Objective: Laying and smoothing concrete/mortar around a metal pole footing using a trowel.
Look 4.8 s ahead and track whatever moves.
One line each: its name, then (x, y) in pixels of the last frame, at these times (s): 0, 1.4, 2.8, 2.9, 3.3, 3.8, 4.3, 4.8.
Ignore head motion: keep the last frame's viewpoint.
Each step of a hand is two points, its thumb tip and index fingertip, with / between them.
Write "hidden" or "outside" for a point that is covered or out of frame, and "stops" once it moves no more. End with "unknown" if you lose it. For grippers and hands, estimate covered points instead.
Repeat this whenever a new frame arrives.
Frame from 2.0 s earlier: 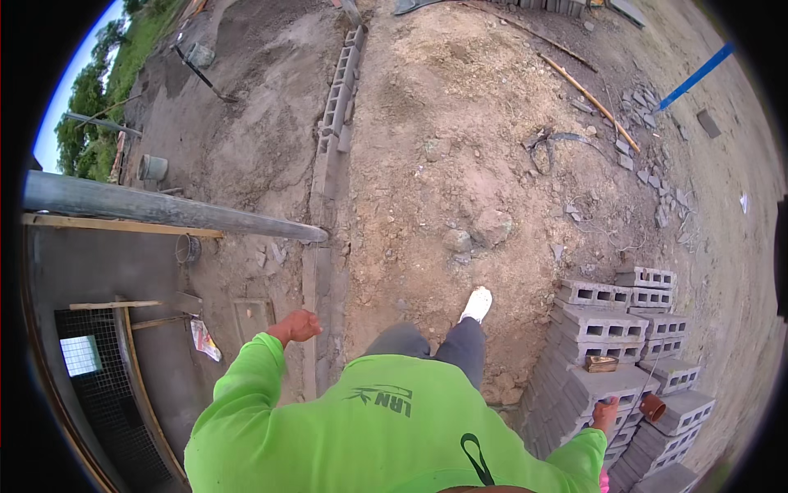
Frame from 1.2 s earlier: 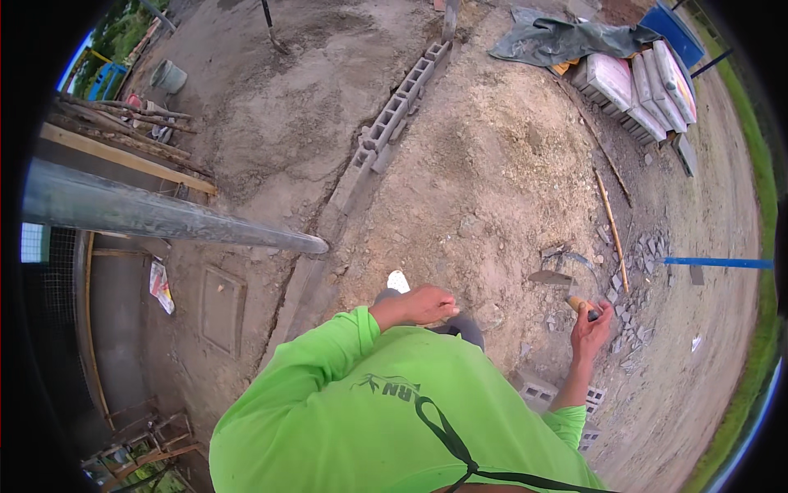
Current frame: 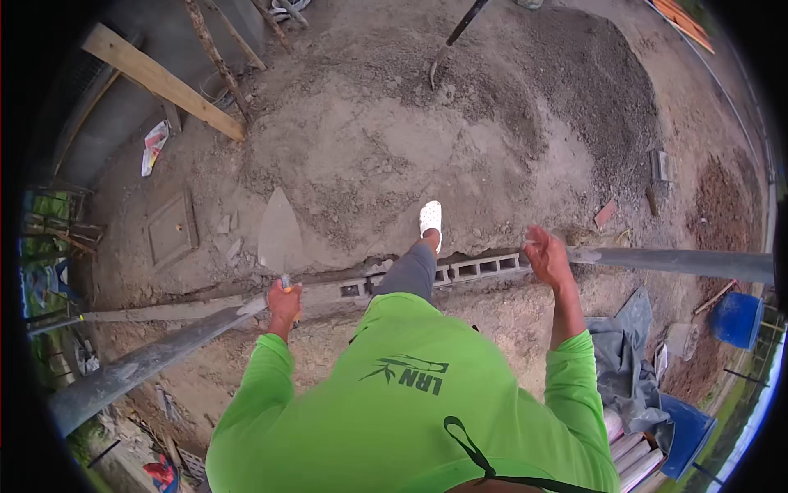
steel trowel with orange and black handle: (282, 256) (464, 246) (426, 248) (430, 272) (434, 289) (419, 199) (412, 187) (416, 272)
left hand: (293, 290)/(285, 291) (479, 251)/(486, 258) (439, 239)/(444, 242) (447, 263)/(449, 268) (451, 277)/(452, 284) (429, 201)/(432, 209) (427, 187)/(428, 193) (428, 265)/(435, 267)
right hand: (515, 259)/(521, 242) (482, 183)/(474, 182) (481, 205)/(468, 209) (482, 209)/(470, 213) (482, 208)/(470, 212) (481, 198)/(475, 207) (481, 195)/(471, 203) (485, 200)/(474, 207)

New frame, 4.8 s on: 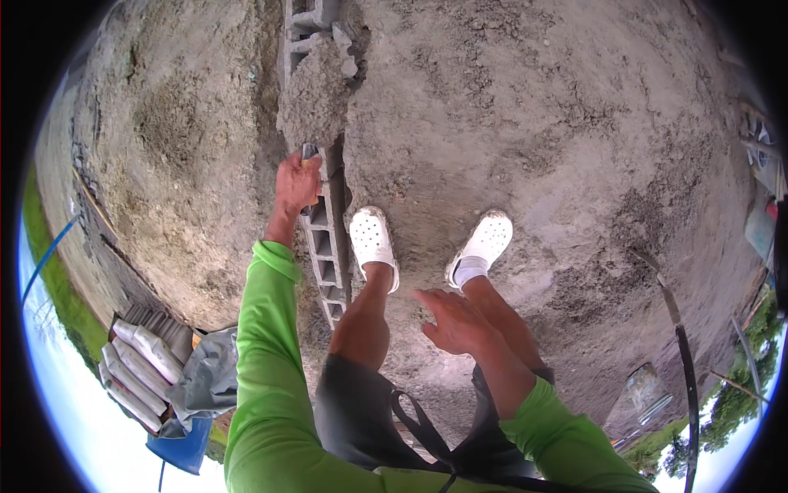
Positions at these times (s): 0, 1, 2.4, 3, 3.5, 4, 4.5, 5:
steel trowel with orange and black handle: (310, 128) (523, 167) (271, 77) (512, 120) (477, 136) (287, 83) (257, 117) (257, 120)
left hand: (322, 156)/(315, 169) (516, 187)/(502, 187) (287, 119)/(277, 114) (508, 142)/(492, 134) (464, 167)/(453, 165) (288, 110)/(286, 121) (274, 147)/(262, 142) (278, 165)/(265, 145)
right hand: (428, 325)/(419, 291) (437, 344)/(424, 327) (432, 324)/(415, 297) (428, 333)/(417, 303) (434, 329)/(416, 297) (434, 327)/(412, 296) (429, 324)/(410, 293) (424, 318)/(406, 286)

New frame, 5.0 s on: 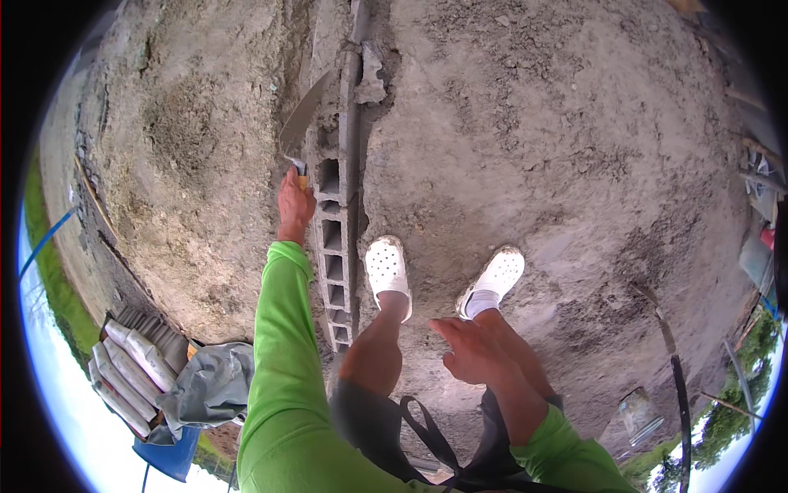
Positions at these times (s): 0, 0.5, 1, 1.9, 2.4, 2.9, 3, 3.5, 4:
steel trowel with orange and black handle: (293, 138) (300, 89) (390, 206) (426, 203) (303, 225) (415, 234) (450, 216) (559, 213) (382, 288)
left hand: (312, 186)/(300, 165) (301, 146)/(293, 124) (374, 239)/(367, 229) (422, 238)/(414, 238) (324, 265)/(316, 265) (401, 269)/(389, 260) (438, 243)/(429, 232) (544, 238)/(535, 235) (390, 326)/(384, 327)
right hand: (456, 351)/(440, 320) (451, 351)/(437, 320) (452, 355)/(439, 322) (458, 361)/(445, 329) (444, 361)/(432, 333) (440, 394)/(433, 375) (454, 394)/(445, 372) (510, 368)/(519, 338) (448, 285)/(467, 246)

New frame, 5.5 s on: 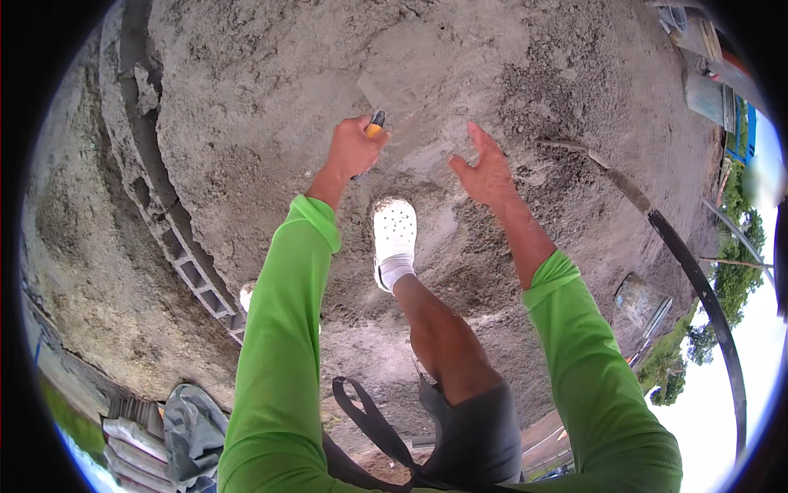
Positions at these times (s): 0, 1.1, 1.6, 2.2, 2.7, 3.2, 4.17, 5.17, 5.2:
steel trowel with orange and black handle: (380, 101) (184, 288) (147, 254) (200, 218) (266, 52) (211, 148) (133, 225) (205, 39) (202, 45)
left hand: (388, 136)/(376, 142) (205, 300)/(206, 300) (169, 258)/(172, 259) (206, 253)/(203, 252) (284, 72)/(279, 79) (232, 185)/(230, 188) (153, 257)/(149, 257) (221, 60)/(216, 63) (219, 65)/(214, 67)
right hand: (450, 158)/(469, 125) (294, 315)/(294, 290) (290, 351)/(287, 320) (300, 397)/(288, 365) (348, 380)/(321, 336) (338, 362)/(321, 321) (200, 378)/(189, 348) (199, 308)/(197, 286) (220, 310)/(210, 287)

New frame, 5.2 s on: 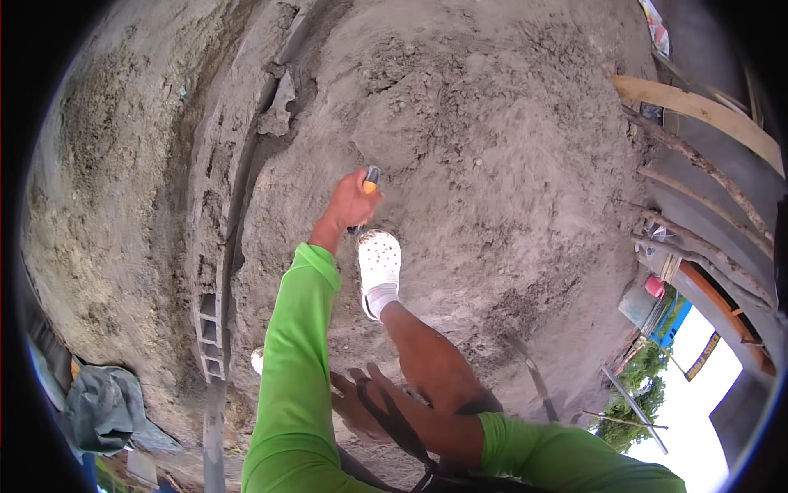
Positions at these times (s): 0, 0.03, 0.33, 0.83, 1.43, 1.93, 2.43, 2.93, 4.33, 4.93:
steel trowel with orange and black handle: (379, 153) (374, 157) (305, 236) (195, 344) (311, 205) (394, 163) (283, 293) (208, 377) (418, 129) (272, 316)
left hand: (381, 194)/(374, 189) (378, 199)/(371, 193) (305, 284)/(296, 272) (209, 367)/(204, 364) (310, 241)/(303, 230) (395, 200)/(385, 191) (286, 333)/(277, 322) (216, 401)/(212, 399) (412, 168)/(403, 162) (277, 359)/(268, 346)

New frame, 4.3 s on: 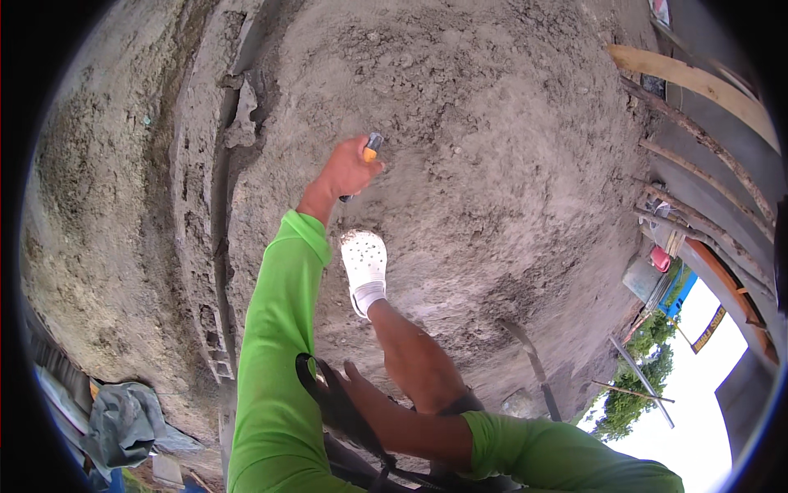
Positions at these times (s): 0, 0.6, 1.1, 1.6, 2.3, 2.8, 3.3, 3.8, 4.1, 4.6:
steel trowel with orange and black handle: (383, 122) (260, 329) (216, 370) (216, 346) (273, 44) (281, 101) (349, 148) (404, 147) (351, 210) (238, 392)
left hand: (381, 166)/(371, 159) (271, 367)/(261, 355) (225, 388)/(221, 387) (243, 377)/(233, 369) (277, 87)/(269, 72) (271, 160)/(263, 141) (358, 191)/(351, 188) (404, 194)/(395, 194) (353, 260)/(346, 252) (255, 416)/(248, 411)
right hand: (327, 415)/(314, 398) (343, 408)/(317, 386) (357, 396)/(340, 375) (337, 403)/(317, 387) (324, 427)/(295, 402) (322, 414)/(294, 389) (313, 415)/(305, 400) (347, 399)/(332, 387) (344, 412)/(320, 392) (360, 400)/(337, 379)

